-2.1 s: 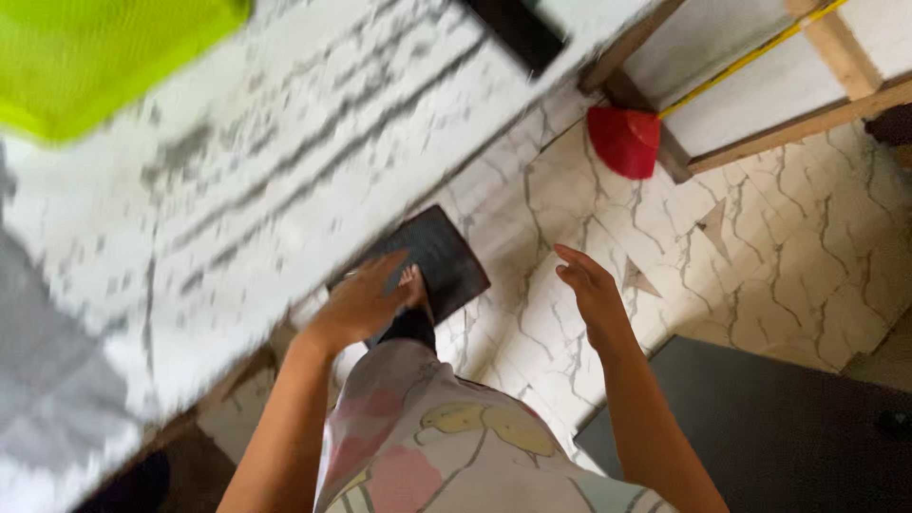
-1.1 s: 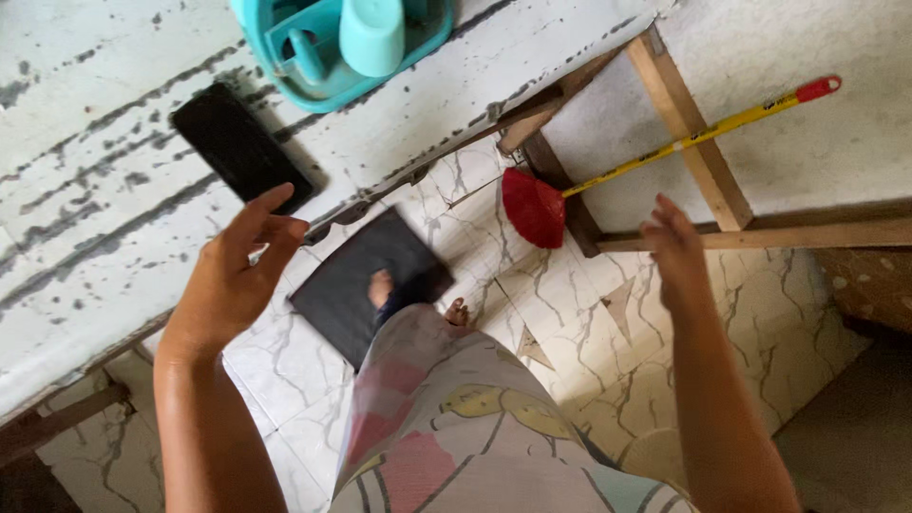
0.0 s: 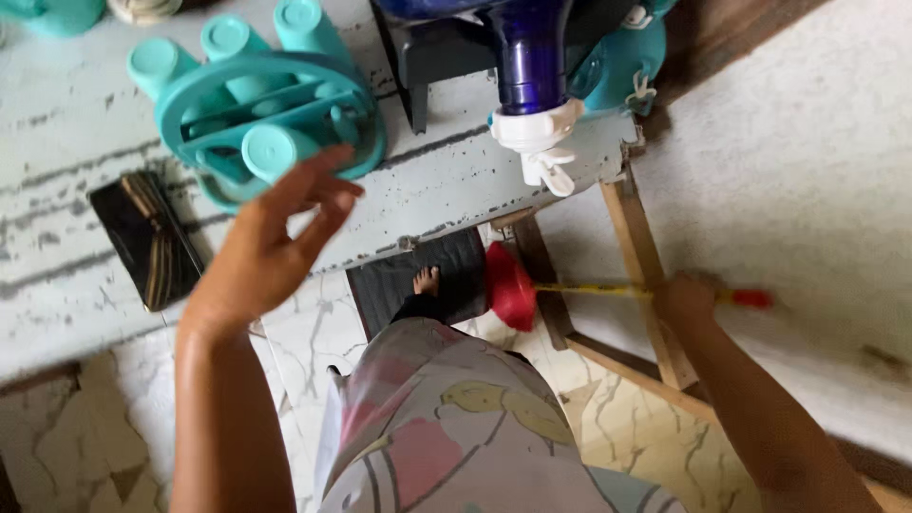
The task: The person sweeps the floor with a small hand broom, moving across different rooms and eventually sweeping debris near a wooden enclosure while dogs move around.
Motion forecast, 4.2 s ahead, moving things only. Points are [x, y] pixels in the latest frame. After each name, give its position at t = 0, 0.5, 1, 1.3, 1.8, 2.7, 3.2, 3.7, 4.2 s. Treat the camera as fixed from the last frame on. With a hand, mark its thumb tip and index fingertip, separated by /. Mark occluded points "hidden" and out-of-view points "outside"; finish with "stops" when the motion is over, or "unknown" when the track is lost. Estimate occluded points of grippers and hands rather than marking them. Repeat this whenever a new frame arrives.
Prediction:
red broom with yellow handle: [591, 289] [602, 268] [561, 310] [518, 342] [446, 427] [393, 426] [406, 385] [398, 439] [381, 508]
left hand: [351, 211]/[347, 159] [437, 375]/[413, 335] outside/[431, 486] outside outside outside outside outside outside
right hand: [641, 275]/[642, 260] [693, 254]/[689, 253] [656, 299]/[645, 291] [614, 372]/[617, 368] [496, 439]/[501, 438] [481, 404]/[472, 411] [469, 362]/[464, 367] [428, 401]/[431, 406] [375, 477]/[383, 480]

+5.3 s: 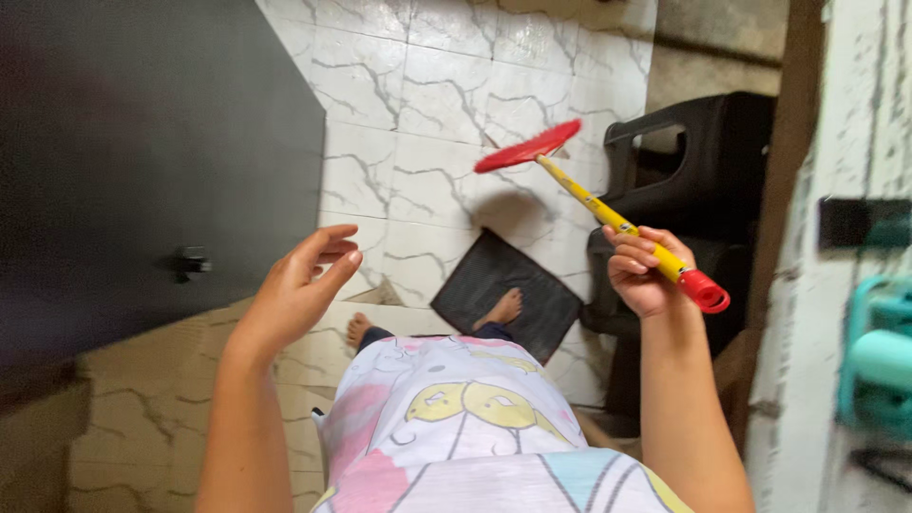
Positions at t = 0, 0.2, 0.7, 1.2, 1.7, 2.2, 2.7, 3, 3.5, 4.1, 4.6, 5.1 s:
red broom with yellow handle: [577, 191] [603, 170] [531, 26] outside outside outside outside outside outside outside outside outside
left hand: [358, 255]/[356, 232] [420, 213]/[408, 187] outside outside outside outside outside outside outside outside outside outside
right hand: [645, 228]/[611, 225] [658, 187]/[624, 188] outside [619, 23]/[582, 28] outside outside outside outside outside outside outside outside

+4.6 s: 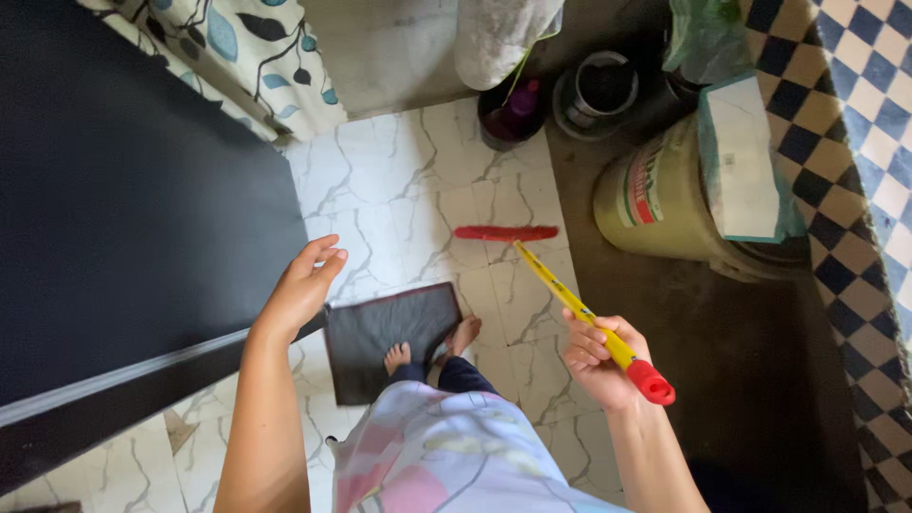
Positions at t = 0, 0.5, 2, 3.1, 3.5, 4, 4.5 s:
red broom with yellow handle: [550, 281] [565, 274] outside outside outside [651, 439] [647, 447]
left hand: [343, 254]/[336, 240] [341, 198]/[339, 184] [585, 344]/[587, 323] [670, 397]/[668, 378] [733, 388]/[726, 375] [891, 472]/[872, 469] outside
right hand: [601, 320]/[575, 314] [605, 297]/[580, 293] outside outside outside [631, 491]/[625, 473] [639, 452]/[633, 448]

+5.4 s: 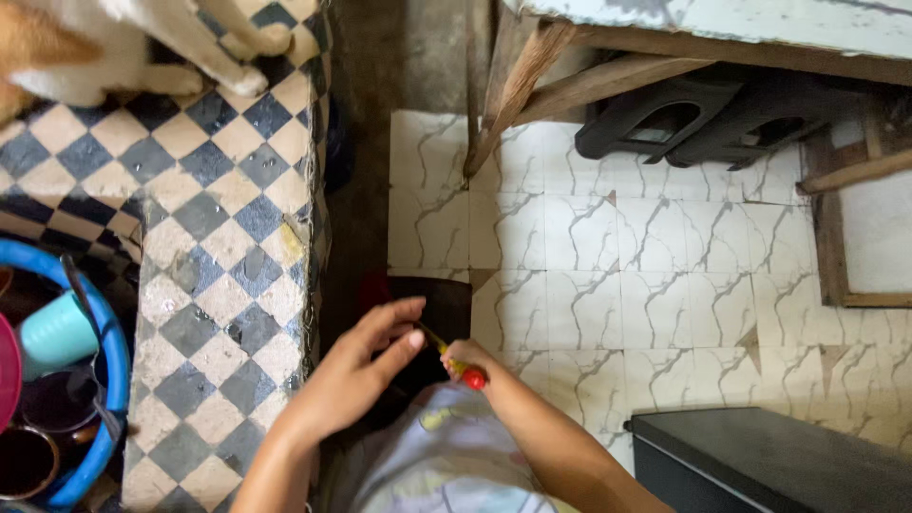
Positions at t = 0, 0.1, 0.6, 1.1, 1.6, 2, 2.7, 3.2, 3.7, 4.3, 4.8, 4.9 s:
red broom with yellow handle: [430, 338] [427, 342] [426, 310] [525, 259] [608, 262] [690, 226] [732, 166] [832, 278] [872, 206] outside outside outside
left hand: [416, 334]/[420, 301] [411, 358]/[416, 324] [428, 358]/[433, 324] [612, 188]/[608, 173] [685, 142]/[679, 138] [783, 64]/[775, 67] outside/[908, 53] outside outside outside outside outside
right hand: [437, 357]/[442, 361] [435, 362]/[440, 365] [439, 348]/[442, 343] [564, 297]/[560, 297] [632, 300]/[631, 303] [665, 253]/[667, 256] [743, 194]/[737, 196] [840, 304]/[842, 307] [872, 238]/[866, 239] outside/[909, 263] outside/[908, 200] outside

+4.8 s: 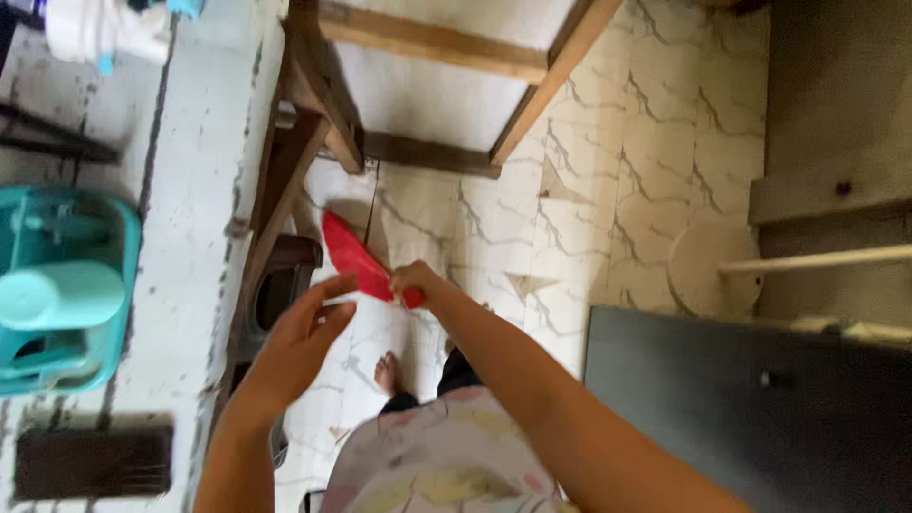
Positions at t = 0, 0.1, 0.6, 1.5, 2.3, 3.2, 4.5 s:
red broom with yellow handle: [376, 266] [386, 234] [562, 243] [612, 173] [612, 168] [672, 137] [632, 217]
left hand: [350, 311]/[354, 282] [366, 300]/[368, 275] [466, 223]/[464, 204] [616, 136]/[613, 131] [668, 75]/[661, 78] [742, 93]/[730, 101] [671, 104]/[665, 114]
right hand: [391, 279]/[391, 280] [405, 247]/[408, 250] [603, 297]/[596, 296] [632, 244]/[633, 232] [608, 209]/[610, 212] [665, 232]/[661, 230] [619, 241]/[625, 250]

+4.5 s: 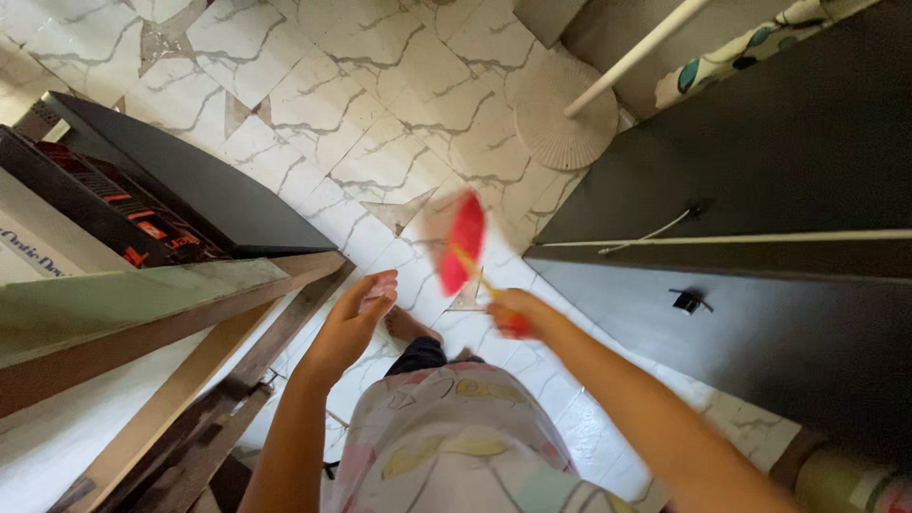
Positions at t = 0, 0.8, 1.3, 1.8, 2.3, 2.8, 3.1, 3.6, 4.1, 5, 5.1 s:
red broom with yellow handle: [475, 272] [492, 241] [460, 137] [482, 120] [554, 143] [357, 25] outside outside outside outside outside
left hand: [393, 294]/[398, 278] [394, 260]/[397, 243] [431, 172]/[428, 163] [467, 125]/[467, 120] [422, 20]/[427, 19] outside outside outside outside outside outside
right hand: [487, 302]/[499, 310] [497, 290]/[500, 287] [517, 235]/[513, 225] [523, 191]/[525, 197] [566, 169]/[580, 173] [410, 87]/[416, 92] [542, 62]/[538, 42] [486, 42]/[486, 43] outside outside outside

